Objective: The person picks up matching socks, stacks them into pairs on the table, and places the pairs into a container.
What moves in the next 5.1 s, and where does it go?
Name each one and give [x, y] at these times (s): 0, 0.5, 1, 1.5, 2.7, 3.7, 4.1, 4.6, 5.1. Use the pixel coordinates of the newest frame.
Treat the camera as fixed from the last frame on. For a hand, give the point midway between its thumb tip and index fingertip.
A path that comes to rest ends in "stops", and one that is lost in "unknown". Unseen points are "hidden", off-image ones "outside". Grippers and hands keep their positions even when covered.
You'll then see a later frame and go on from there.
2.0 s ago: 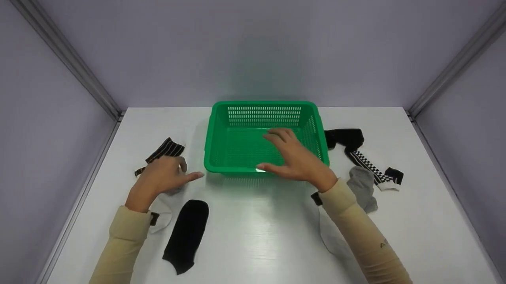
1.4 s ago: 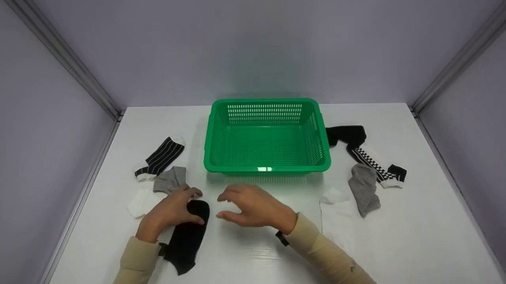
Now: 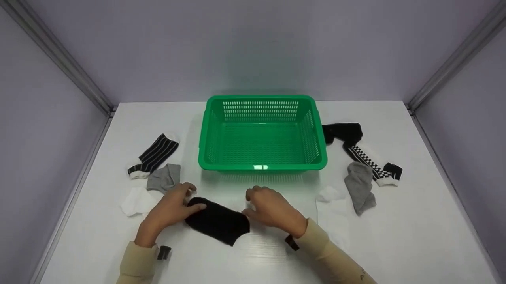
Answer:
black ankle sock: [217, 221] [218, 222] [239, 204] [265, 198] [265, 200] [268, 199] [267, 198] [267, 198] [265, 191]
left hand: [203, 197] [205, 206] [221, 200] [235, 198] [235, 200] [253, 200] [245, 200] [245, 198] [244, 189]
right hand: [246, 208] [241, 225] [265, 194] [288, 187] [288, 203] [284, 199] [288, 196] [288, 199] [292, 191]

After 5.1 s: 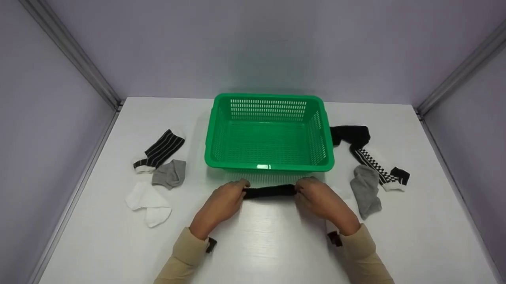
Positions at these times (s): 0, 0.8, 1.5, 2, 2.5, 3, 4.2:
black ankle sock: [270, 191] [271, 189] [269, 191] [268, 195] [269, 202] stops
left hand: [249, 188] [253, 188] [247, 186] [247, 184] [250, 191] [247, 193] [252, 199]
right hand: [297, 192] [293, 190] [292, 183] [292, 184] [292, 196] [287, 201] [286, 205]

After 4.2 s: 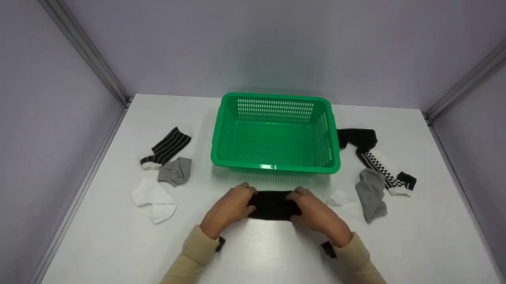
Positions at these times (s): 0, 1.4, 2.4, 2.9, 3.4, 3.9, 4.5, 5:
black ankle sock: [357, 137] [357, 137] [357, 137] [355, 136] [345, 140] [348, 123] [353, 132] [317, 162]
right hand: [290, 206] [319, 190] [365, 131] [360, 131] [341, 139] [355, 125] [355, 130] [320, 159]

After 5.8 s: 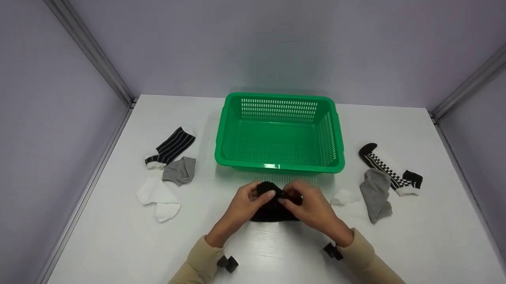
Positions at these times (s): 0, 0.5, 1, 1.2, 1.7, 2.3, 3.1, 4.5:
left hand: [275, 189] [273, 192] [268, 192] [264, 191] [259, 196] [256, 202] [260, 195] [258, 192]
right hand: [282, 196] [282, 190] [293, 198] [299, 194] [304, 187] [307, 183] [295, 199] [300, 182]

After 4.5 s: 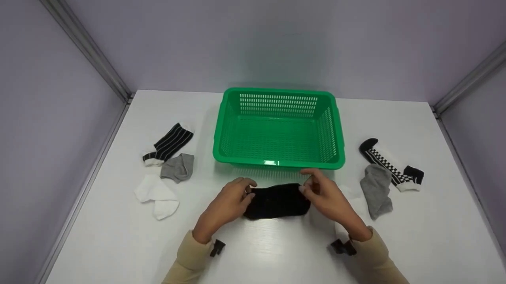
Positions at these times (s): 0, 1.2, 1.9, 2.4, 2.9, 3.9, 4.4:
black ankle sock: [277, 200] [270, 195] [268, 189] [276, 200] [274, 201] [282, 201] [282, 202]
left hand: [257, 189] [267, 186] [250, 176] [256, 194] [252, 198] [267, 193] [263, 196]
right hand: [299, 179] [283, 178] [291, 185] [292, 187] [292, 194] [299, 198] [300, 200]

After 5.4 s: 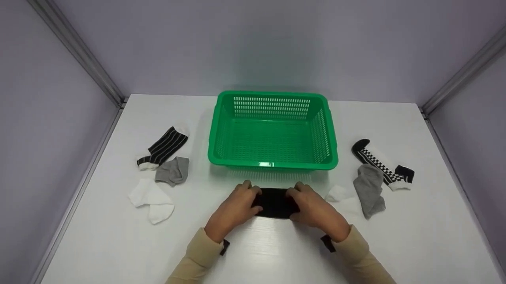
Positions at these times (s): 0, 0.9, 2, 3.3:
black ankle sock: hidden hidden [278, 202] [274, 120]
black ankle sock: [276, 203] [278, 203] [278, 197] [274, 116]
left hand: [262, 199] [262, 197] [261, 193] [247, 120]
right hand: [291, 205] [294, 199] [295, 191] [301, 118]

